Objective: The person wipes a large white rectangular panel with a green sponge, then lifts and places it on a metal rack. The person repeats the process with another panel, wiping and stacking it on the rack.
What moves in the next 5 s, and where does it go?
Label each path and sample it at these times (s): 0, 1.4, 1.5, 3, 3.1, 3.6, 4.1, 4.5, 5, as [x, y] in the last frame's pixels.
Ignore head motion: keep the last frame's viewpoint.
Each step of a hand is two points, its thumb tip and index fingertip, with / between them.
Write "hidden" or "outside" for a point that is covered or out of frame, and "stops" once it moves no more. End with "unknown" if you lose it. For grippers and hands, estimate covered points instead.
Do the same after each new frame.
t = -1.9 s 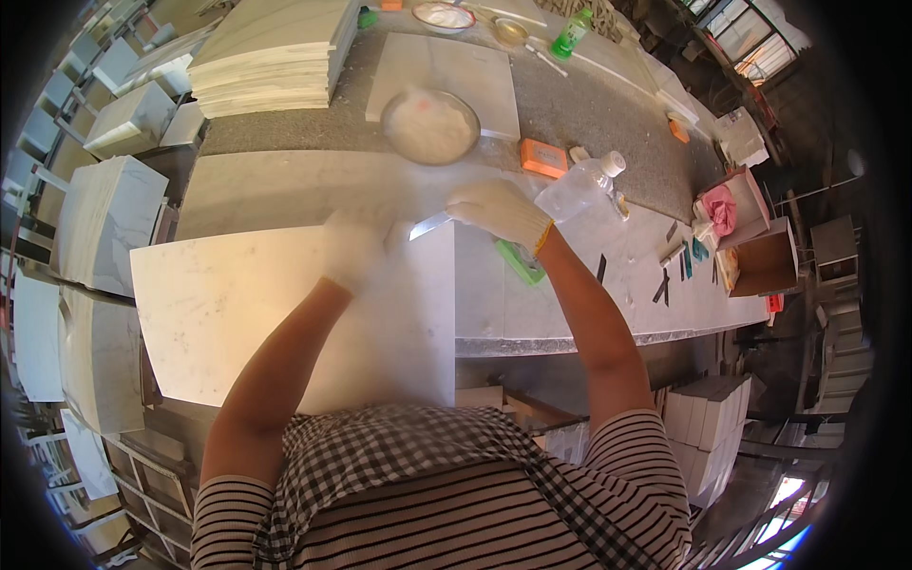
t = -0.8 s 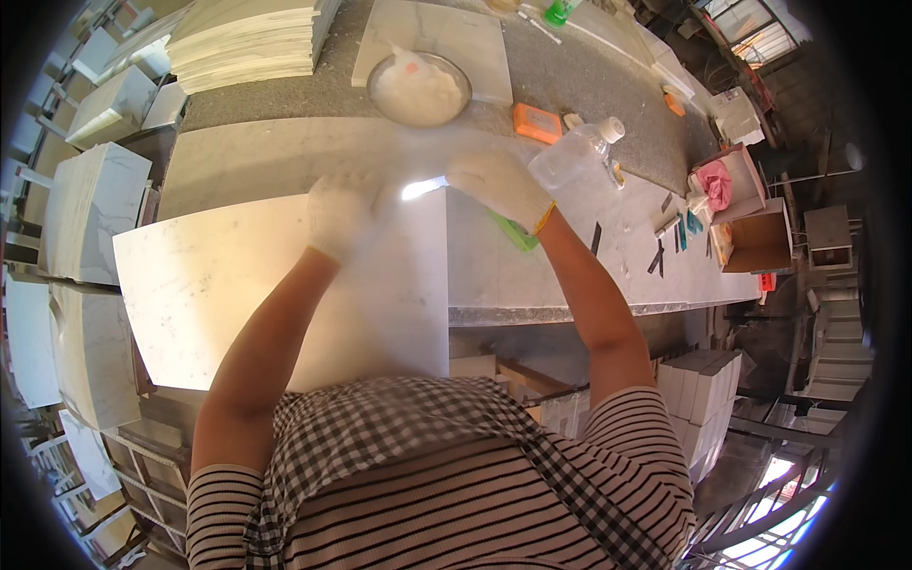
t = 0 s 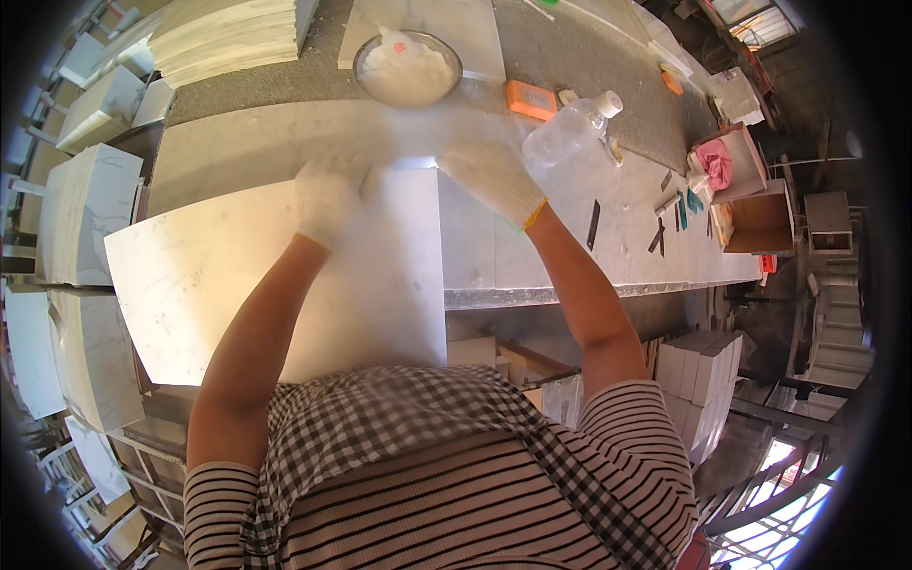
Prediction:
large white marble panel: [282, 279] [309, 271] [310, 270] [315, 272] [314, 272] [312, 271] [312, 272] [317, 268] [320, 269]
thin metal scraper blade: [418, 162] [457, 150] [456, 158] [436, 177] [435, 175] [437, 168] [431, 163] [442, 151] [423, 166]
left hand: [377, 169]/[366, 171] [377, 169]/[360, 173] [377, 168]/[359, 173] [378, 169]/[358, 174] [377, 170]/[358, 171] [373, 170]/[351, 177] [372, 170]/[352, 174] [368, 169]/[346, 176] [370, 169]/[346, 178]
right hand: [446, 168]/[448, 166] [472, 171]/[468, 168] [469, 178]/[466, 174] [443, 214]/[445, 204] [442, 212]/[444, 206] [440, 206]/[441, 205] [436, 199]/[436, 201] [447, 189]/[444, 188] [430, 202]/[431, 198]

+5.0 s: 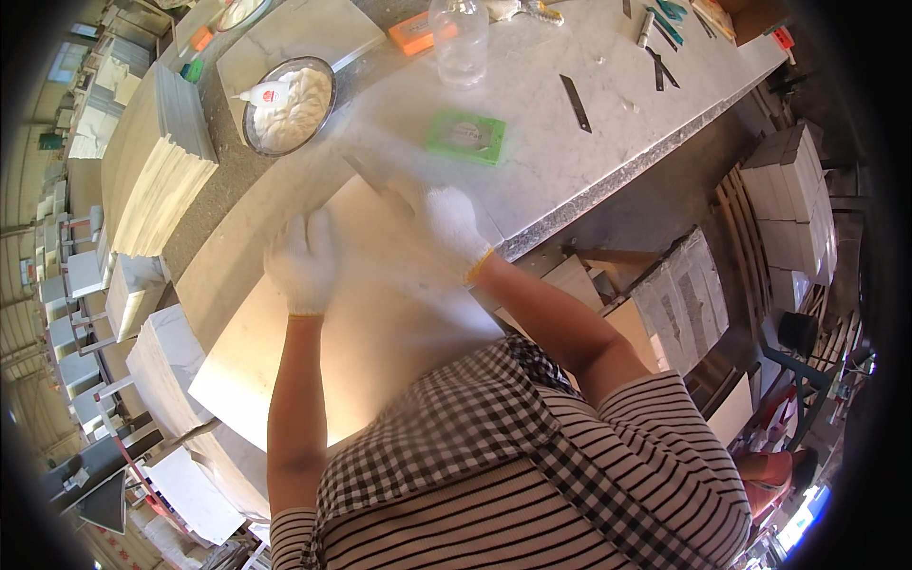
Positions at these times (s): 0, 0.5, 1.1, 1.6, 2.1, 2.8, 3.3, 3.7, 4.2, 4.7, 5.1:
large white marble panel: [339, 321] [339, 322] [331, 320] [324, 322] [325, 322] [330, 326] [309, 353] [308, 340] [305, 337] [317, 340] [326, 345]
thin metal scraper blade: [363, 174] [358, 172] [346, 178] [358, 176] [356, 178] [361, 151] [357, 161] [354, 168] [350, 158] [386, 145] [418, 158]
left hand: [320, 214]/[311, 232] [319, 216]/[311, 225] [350, 210]/[317, 181] [357, 209]/[334, 185] [357, 206]/[335, 193] [361, 206]/[327, 179] [345, 223]/[298, 205] [352, 216]/[306, 200] [350, 215]/[337, 229] [343, 212]/[333, 205] [347, 204]/[334, 214]
right hand: [392, 200]/[394, 194] [388, 194]/[389, 192] [373, 153]/[366, 155] [388, 157]/[391, 153] [392, 155]/[392, 157] [388, 135]/[389, 133] [367, 171]/[370, 174] [371, 162]/[382, 171] [373, 152]/[382, 163] [406, 159]/[403, 151] [443, 173]/[443, 177]

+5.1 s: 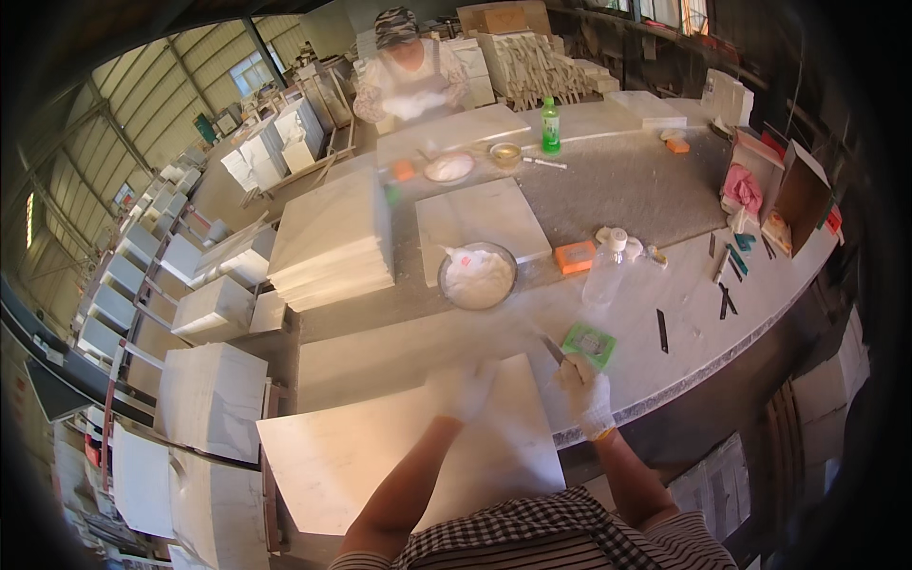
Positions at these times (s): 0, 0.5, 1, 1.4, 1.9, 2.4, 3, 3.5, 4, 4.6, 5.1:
large white marble panel: [420, 456] [443, 449] [446, 444] [444, 444] [441, 443] [435, 440] [415, 455] [412, 454] [430, 446] [447, 442] [444, 441]
thin metal scraper blade: [553, 348] [540, 357] [526, 366] [520, 352] [515, 344] [516, 348] [518, 345] [519, 349] [514, 340] [510, 339] [507, 337]
left hand: [490, 363]/[474, 366] [484, 360]/[461, 374] [479, 358]/[459, 370] [474, 356]/[457, 377] [474, 355]/[454, 371] [474, 361]/[455, 365] [490, 361]/[474, 376] [493, 362]/[478, 374] [483, 365]/[465, 375] stops
right hand: [566, 363]/[564, 366] [546, 367]/[541, 364] [535, 367]/[528, 361] [531, 377]/[530, 369] [524, 367]/[526, 365] [527, 372]/[521, 353] [535, 366]/[528, 367] [541, 367]/[534, 363] [559, 349]/[549, 339] [538, 371]/[525, 367] [533, 353]/[524, 344]

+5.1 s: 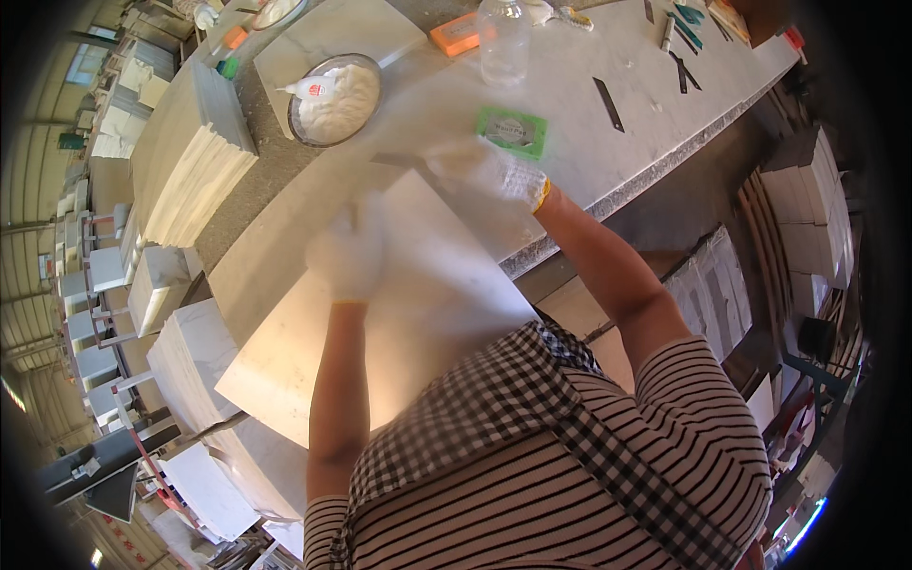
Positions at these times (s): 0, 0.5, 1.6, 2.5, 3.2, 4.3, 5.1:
large white marble panel: [378, 313] [377, 316] [365, 321] [355, 321] stops
thin metal scraper blade: [398, 160] [414, 161] [402, 193] [417, 195] [411, 202] [434, 180] [445, 177]
left hand: [371, 197]/[362, 223] [375, 201]/[366, 226] [410, 210]/[379, 222] [411, 212]/[382, 225] [369, 233]/[354, 254] stops
right hand: [439, 167]/[424, 159] [453, 179]/[439, 179] [412, 177]/[413, 177] [435, 178]/[432, 173] [414, 181]/[432, 180] [440, 162]/[461, 156] [448, 158]/[468, 150]

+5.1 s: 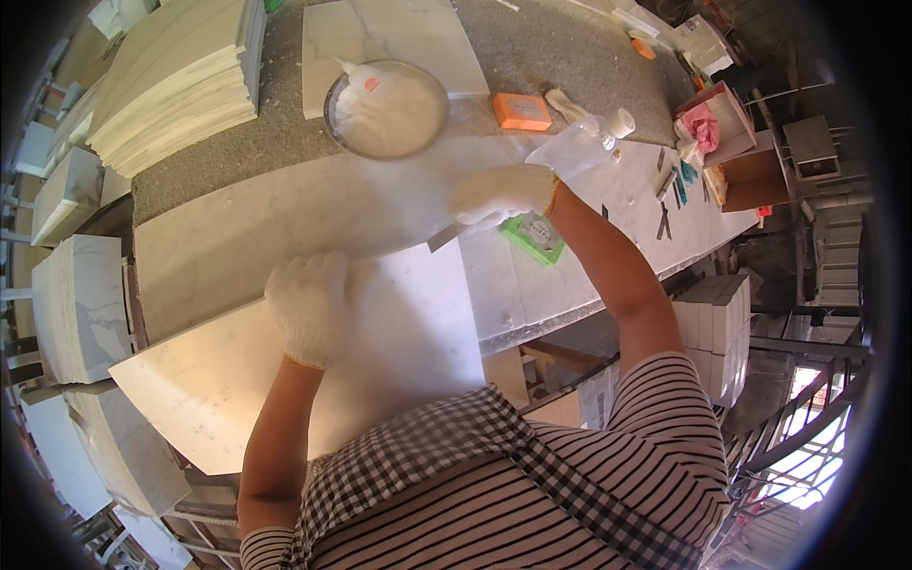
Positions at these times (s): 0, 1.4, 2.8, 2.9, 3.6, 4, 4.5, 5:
green sponge: [533, 237] [523, 233] [410, 232] [410, 232] [430, 216] [441, 202] [469, 237] [460, 218]
left hand: [367, 265]/[338, 285] [353, 258]/[343, 258] [358, 251]/[338, 263] [359, 251]/[338, 264] [356, 248]/[335, 261] [355, 249]/[338, 256] [353, 256]/[340, 255] [351, 256]/[335, 258]
right hand: [459, 220]/[477, 220] [516, 233]/[517, 193] [410, 217]/[422, 214] [408, 214]/[420, 213] [416, 219]/[437, 209] [437, 196]/[449, 190] [474, 220]/[454, 204] [461, 220]/[457, 199]

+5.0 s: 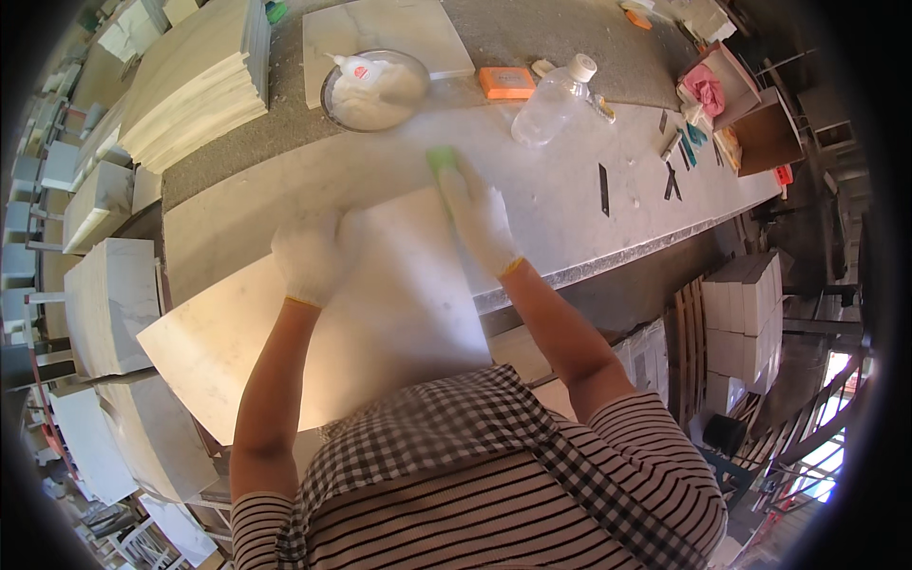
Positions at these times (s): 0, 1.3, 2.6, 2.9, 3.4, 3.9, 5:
large white marble panel: [325, 316] [326, 317] [325, 320] [324, 319] [326, 316] [313, 336] [291, 325]
green sponge: [445, 178] [367, 194] [391, 187] [423, 169] [497, 179] [547, 178] [547, 178]
left hand: [351, 222]/[338, 226] [342, 211]/[335, 222] [343, 213]/[333, 227] [342, 212]/[334, 228] [346, 220]/[336, 234] [362, 228]/[353, 221] [365, 200]/[357, 198]
right hand: [446, 179]/[446, 164] [393, 187]/[386, 182] [396, 183]/[402, 181] [420, 151]/[416, 169] [501, 173]/[479, 165] [463, 213]/[453, 195] [499, 187]/[484, 179]

